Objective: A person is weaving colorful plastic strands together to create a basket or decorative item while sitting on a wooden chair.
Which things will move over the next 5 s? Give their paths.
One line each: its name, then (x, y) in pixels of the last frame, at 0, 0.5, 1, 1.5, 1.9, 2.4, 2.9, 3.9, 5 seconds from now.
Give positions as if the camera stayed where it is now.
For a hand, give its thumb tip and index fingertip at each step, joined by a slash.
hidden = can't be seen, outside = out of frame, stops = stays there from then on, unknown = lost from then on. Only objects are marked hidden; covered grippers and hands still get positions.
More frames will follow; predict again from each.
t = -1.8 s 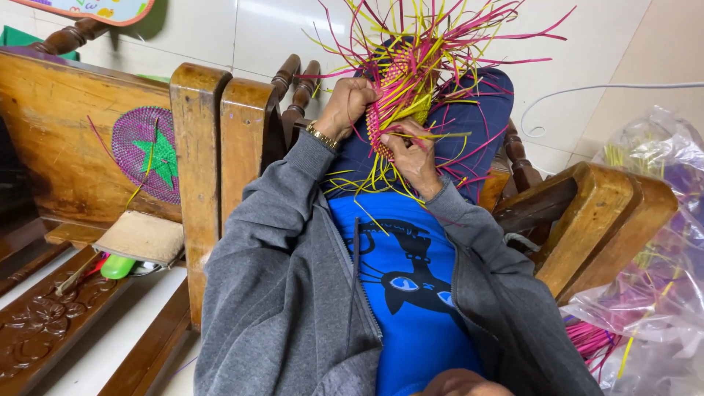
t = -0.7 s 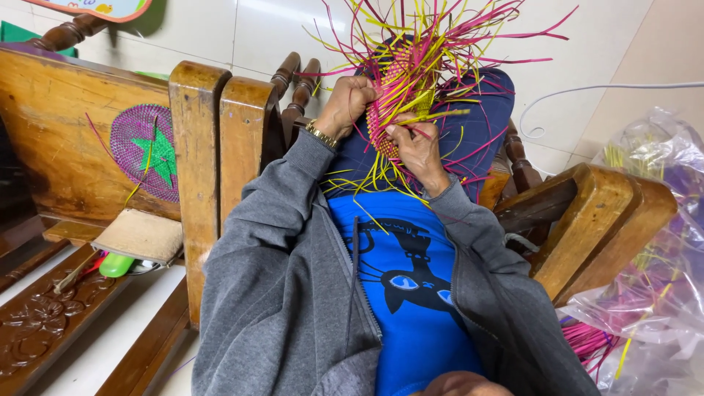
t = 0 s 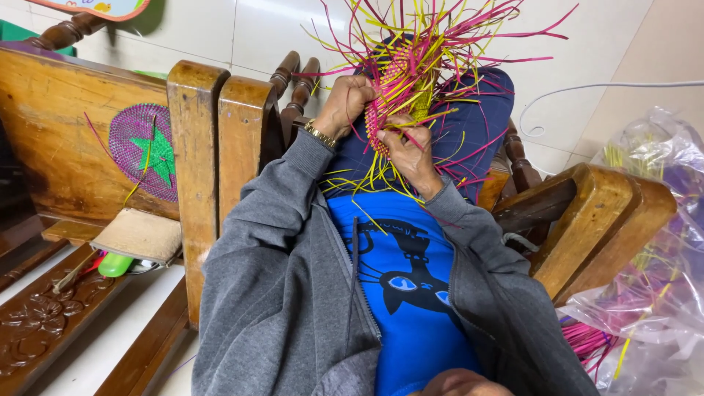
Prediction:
right hand: (380, 131)/(381, 124) (376, 135)/(378, 135) (376, 137)/(376, 137) (377, 132)/(376, 133) (384, 127)/(378, 129) (387, 126)/(381, 122) (386, 125)/(385, 122) (403, 127)/(412, 114) (391, 127)/(394, 123)

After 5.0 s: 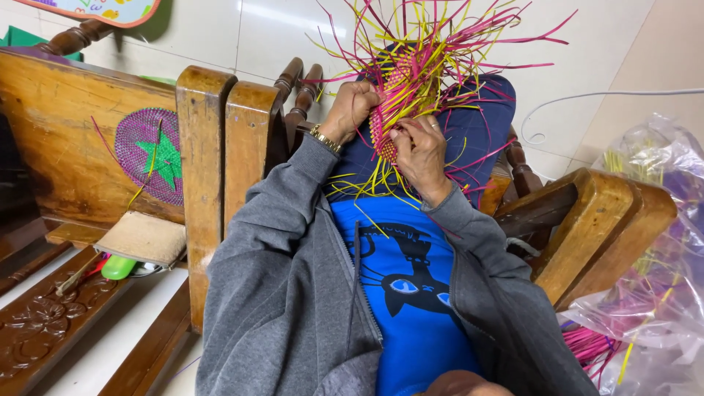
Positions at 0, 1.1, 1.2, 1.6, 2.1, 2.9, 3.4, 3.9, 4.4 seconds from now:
right hand: (394, 129)/(397, 125) (387, 126)/(388, 128) (387, 124)/(389, 127) (397, 128)/(397, 123) (387, 125)/(388, 121) (383, 130)/(382, 127) (384, 124)/(383, 125) (389, 122)/(386, 120) (384, 132)/(381, 130)

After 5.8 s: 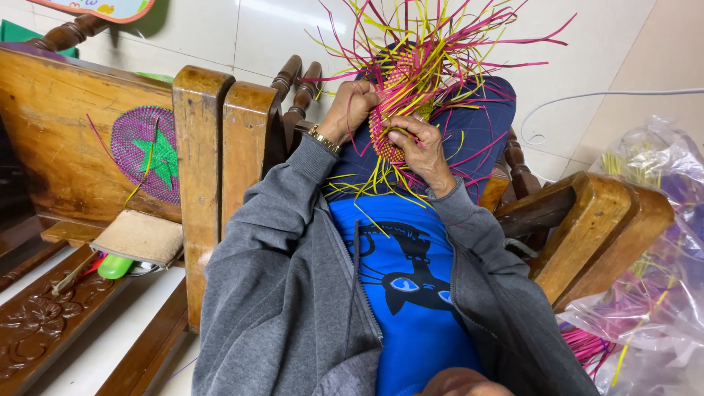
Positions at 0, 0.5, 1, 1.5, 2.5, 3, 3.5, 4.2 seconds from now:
right hand: (389, 131)/(384, 124) (390, 131)/(388, 125) (393, 127)/(391, 128) (400, 121)/(393, 121) (378, 145)/(390, 144) (382, 140)/(392, 149) (417, 121)/(425, 125) (401, 148)/(396, 140)

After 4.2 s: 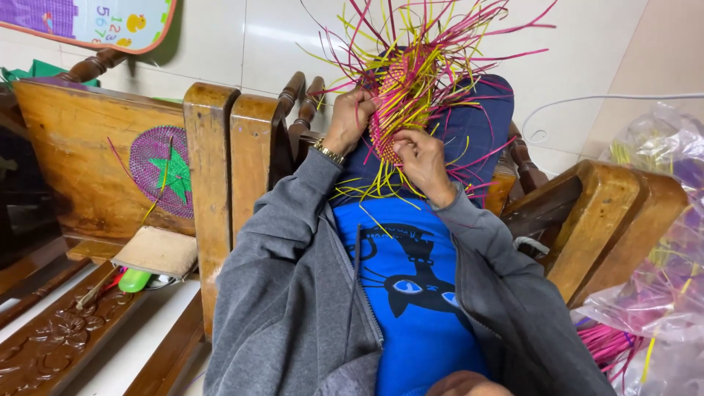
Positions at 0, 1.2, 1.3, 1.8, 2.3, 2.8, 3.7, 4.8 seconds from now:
right hand: (398, 145)/(393, 137) (389, 129)/(391, 132) (393, 134)/(398, 134) (406, 134)/(416, 110) (397, 133)/(401, 129) (388, 139)/(390, 134) (394, 134)/(398, 126) (391, 108)/(390, 95)

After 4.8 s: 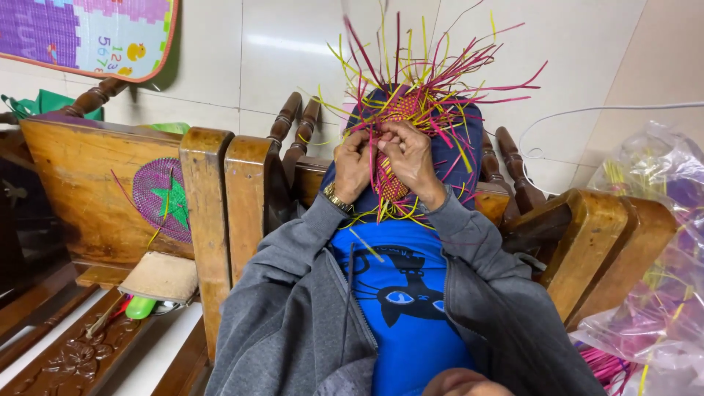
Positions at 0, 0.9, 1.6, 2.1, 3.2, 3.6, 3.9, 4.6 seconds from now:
left hand: (375, 141)/(376, 138) (377, 139)/(380, 140) (379, 138)/(382, 134) (370, 134)/(372, 142) (368, 127)/(367, 134) (377, 136)/(385, 137) stops
right hand: (382, 142)/(380, 130) (393, 138)/(392, 136) (396, 138)/(388, 136) (365, 171)/(364, 163) (381, 127)/(382, 130) (409, 119)/(415, 131) (389, 128)/(387, 119) (386, 151)/(389, 131)

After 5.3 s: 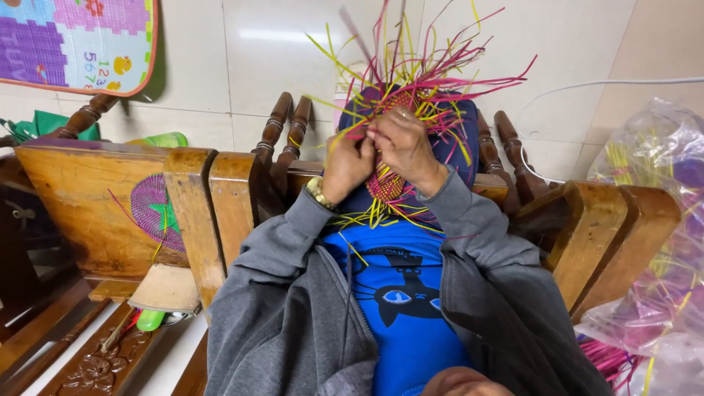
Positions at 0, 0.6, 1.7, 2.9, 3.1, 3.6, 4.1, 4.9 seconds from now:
pink and yellow woven basket: (393, 141) (392, 139) (394, 143) (390, 149) (390, 146) (384, 145) (380, 157) (388, 146)
left hand: (369, 139)/(369, 139) (367, 142)/(374, 143) (371, 143)/(375, 141) (365, 175)/(362, 175) (368, 170)/(365, 170) (370, 159)/(369, 161) (373, 160)/(367, 147) (367, 151)/(366, 144)
right hand: (369, 131)/(370, 131) (372, 161)/(378, 155) (376, 139)/(378, 139) (376, 199)/(374, 200) (377, 180)/(378, 160) (343, 117)/(347, 86) (372, 196)/(364, 194) (329, 210)/(330, 215)

